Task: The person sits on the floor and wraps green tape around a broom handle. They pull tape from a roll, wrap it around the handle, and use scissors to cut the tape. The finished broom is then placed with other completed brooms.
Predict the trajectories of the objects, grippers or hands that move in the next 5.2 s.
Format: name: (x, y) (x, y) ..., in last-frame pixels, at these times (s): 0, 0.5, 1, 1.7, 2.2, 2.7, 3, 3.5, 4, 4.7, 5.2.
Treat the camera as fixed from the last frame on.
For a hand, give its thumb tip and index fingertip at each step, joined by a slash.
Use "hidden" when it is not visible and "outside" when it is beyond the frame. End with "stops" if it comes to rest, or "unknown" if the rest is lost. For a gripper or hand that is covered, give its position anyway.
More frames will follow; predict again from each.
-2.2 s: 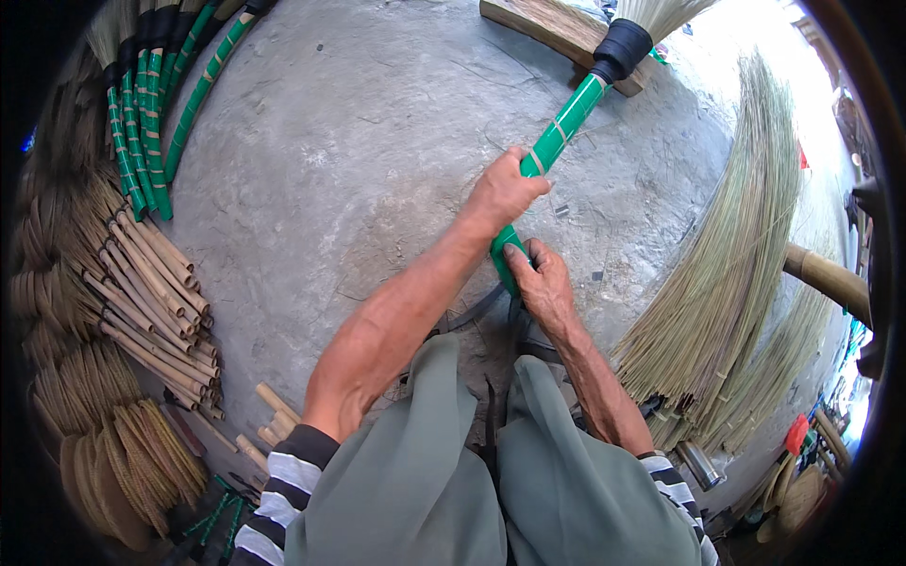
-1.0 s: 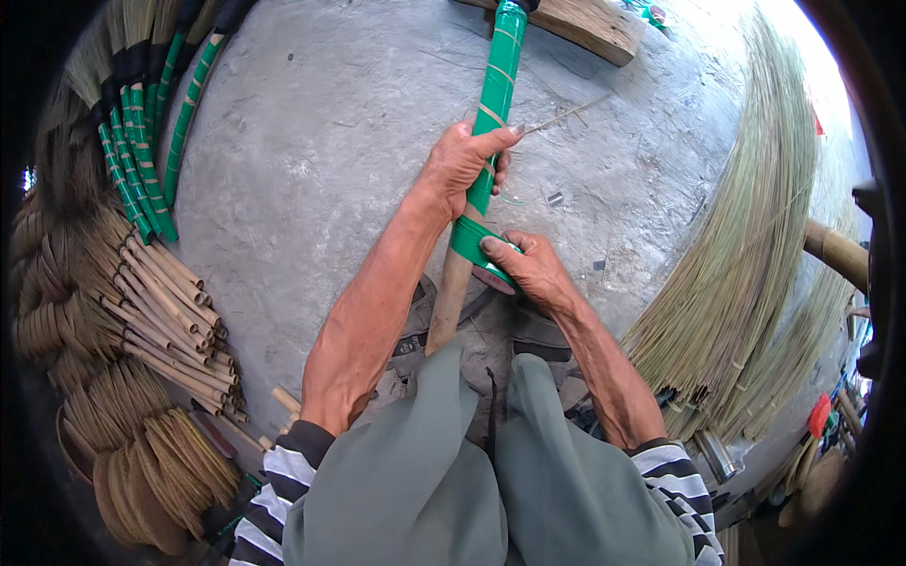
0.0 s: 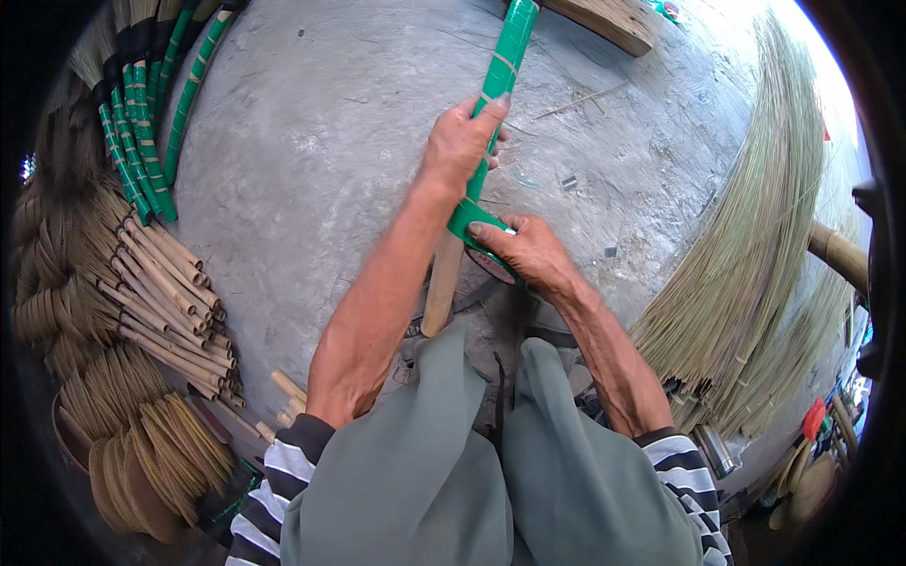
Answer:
grass broom with partly green-taped handle: (510, 48) (507, 55) (512, 56) (512, 59) (502, 69) (484, 58) (495, 55) (512, 61) (509, 67) (497, 68) (497, 68)
roll of green tape: (494, 252) (485, 259) (485, 282) (482, 282) (471, 301) (527, 283) (541, 263) (540, 265) (534, 287) (526, 298) (504, 272)
left hand: (513, 98)/(505, 111) (515, 120)/(485, 121) (509, 110)/(512, 133) (506, 119)/(502, 142) (485, 85)/(510, 114) (474, 121)/(471, 145) (474, 175)/(454, 169) (484, 229)/(463, 228) (458, 229)/(457, 204) (514, 329)/(525, 300) (498, 293)/(505, 267)
right hand: (474, 232)/(487, 249) (464, 247)/(492, 265) (462, 255)/(477, 280) (456, 258)/(470, 278) (446, 290)/(468, 307) (558, 231)/(528, 277) (598, 213)/(557, 262) (597, 216)/(562, 266) (586, 229)/(553, 285) (555, 208)/(540, 233) (530, 304)/(538, 289)

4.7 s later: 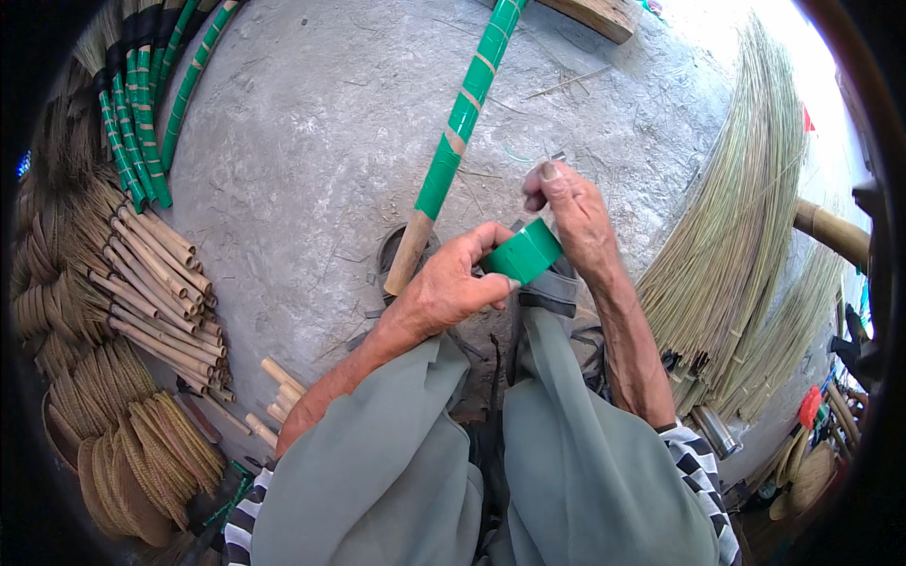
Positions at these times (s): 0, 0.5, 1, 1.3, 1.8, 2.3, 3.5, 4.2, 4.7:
roll of green tape: (522, 255) (500, 231) (495, 229) (493, 226) (488, 226) (477, 225) (497, 236) (488, 228) (484, 225)
left hand: (511, 285)/(521, 260) (495, 250)/(500, 228) (488, 240)/(492, 224) (486, 248)/(490, 219) (479, 253)/(482, 222) (475, 234)/(475, 216) (488, 253)/(498, 233) (469, 229)/(482, 221) (472, 224)/(472, 222)
right hand: (547, 164)/(533, 195) (527, 258)/(534, 243) (507, 270)/(516, 236) (512, 266)/(521, 234) (507, 272)/(517, 237) (507, 271)/(519, 238) (523, 248)/(529, 235) (524, 248)/(532, 240) (513, 250)/(520, 237)

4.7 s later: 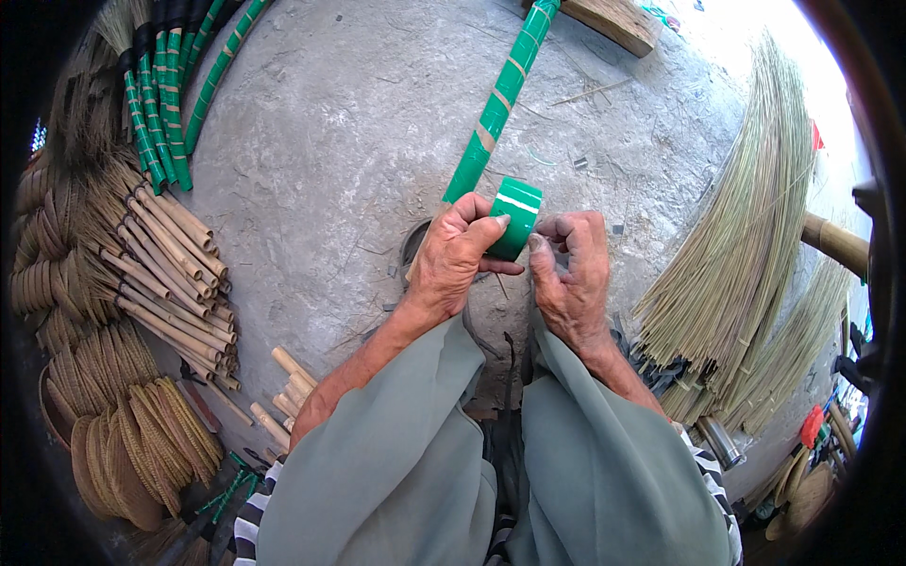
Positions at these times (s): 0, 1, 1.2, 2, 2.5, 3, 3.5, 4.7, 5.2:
roll of green tape: (512, 218) (503, 210) (499, 206) (498, 206) (513, 195) (504, 202) (519, 211) (505, 198) (517, 199)
left hand: (502, 216)/(501, 215) (493, 218)/(504, 203) (488, 216)/(497, 202) (491, 203)/(500, 197) (506, 228)/(521, 201) (504, 237)/(513, 213) (508, 226)/(521, 208) (496, 223)/(503, 191) (505, 218)/(511, 191)
right hand: (539, 243)/(547, 231) (539, 242)/(547, 228) (538, 242)/(546, 228) (535, 225)/(542, 208) (522, 228)/(531, 199) (527, 226)/(532, 213) (570, 221)/(578, 209) (503, 252)/(516, 220) (507, 254)/(521, 223)

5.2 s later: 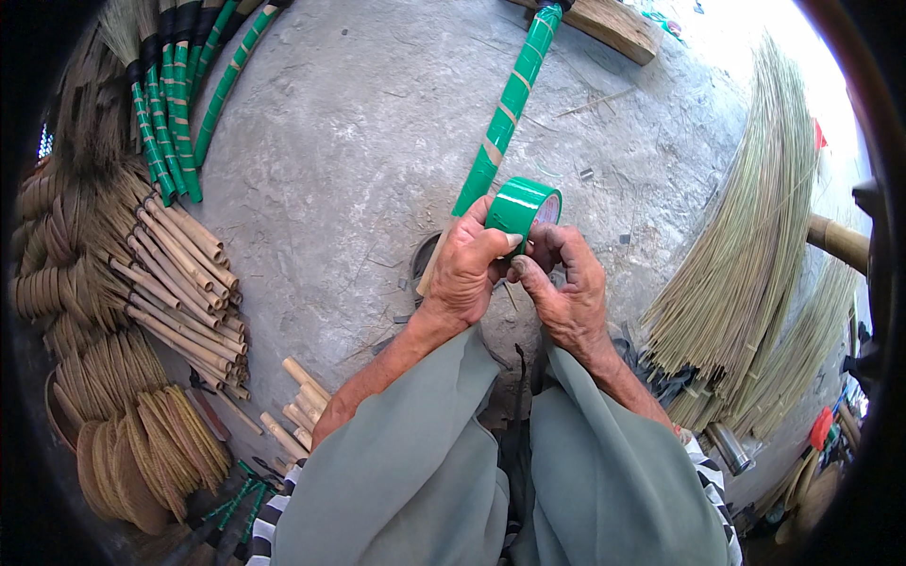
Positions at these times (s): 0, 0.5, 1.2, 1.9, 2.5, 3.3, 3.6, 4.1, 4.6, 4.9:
roll of green tape: (524, 212) (530, 209) (529, 216) (526, 226) (526, 228) (519, 238) (516, 237) (525, 255) (513, 264) (513, 266)
left hand: (512, 232)/(518, 205) (510, 237)/(523, 199) (519, 231)/(533, 215) (520, 254)/(523, 236) (521, 254)/(524, 239) (514, 261)/(519, 244) (513, 262)/(516, 247) (531, 274)/(528, 261) (515, 273)/(509, 271) (515, 269)/(515, 267)
right hand: (515, 267)/(528, 236) (517, 272)/(531, 240) (543, 256)/(554, 228) (550, 257)/(553, 244) (551, 264)/(556, 244) (552, 265)/(562, 250) (539, 272)/(545, 255) (559, 260)/(569, 251) (567, 248)/(577, 248) (563, 245)/(567, 241)

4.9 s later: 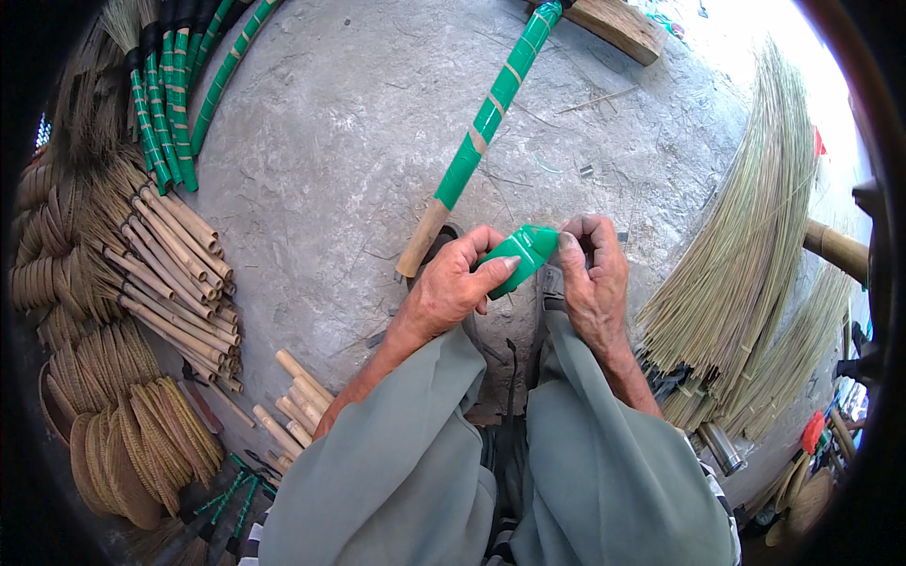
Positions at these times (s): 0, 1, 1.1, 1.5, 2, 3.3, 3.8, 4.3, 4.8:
roll of green tape: (512, 260) (500, 236) (499, 236) (503, 242) (513, 231) (515, 241) (514, 248) (563, 283) hidden
left hand: (515, 263)/(514, 261) (477, 233)/(483, 240) (478, 234)/(480, 243) (490, 218)/(495, 243) (498, 243)/(516, 236) (512, 261)/(513, 248) (517, 266)/(514, 262) (557, 305)/(554, 289) unknown
right hand: (563, 240)/(567, 237) (556, 254)/(557, 245) (557, 255)/(558, 245) (541, 258)/(547, 238) (526, 253)/(534, 230) (548, 247)/(557, 233) (545, 246)/(553, 235) (610, 298)/(627, 242) unknown

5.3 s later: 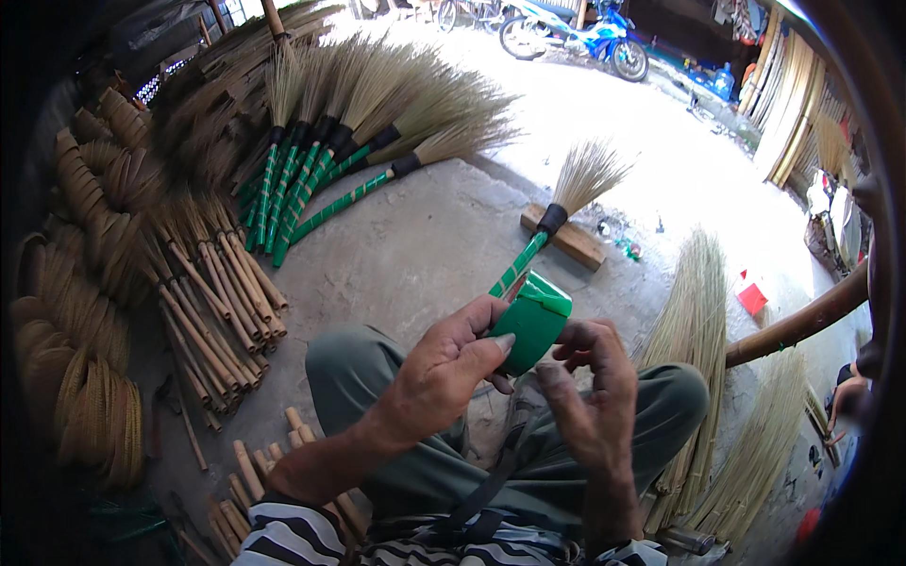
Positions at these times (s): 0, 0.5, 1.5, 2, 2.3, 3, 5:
roll of green tape: (529, 324) (516, 333) (510, 340) (504, 339) (503, 341) (507, 343) (487, 357)
left hand: (503, 337)/(528, 324) (496, 352)/(509, 344) (488, 349)/(503, 345) (489, 340)/(501, 321) (487, 338)/(497, 322) (499, 349)/(509, 345) (490, 388)/(493, 363)
right hand: (541, 365)/(557, 332) (504, 377)/(520, 350) (500, 379)/(515, 361) (496, 377)/(514, 356) (494, 377)/(511, 359) (520, 365)/(536, 348) (511, 371)/(519, 359)

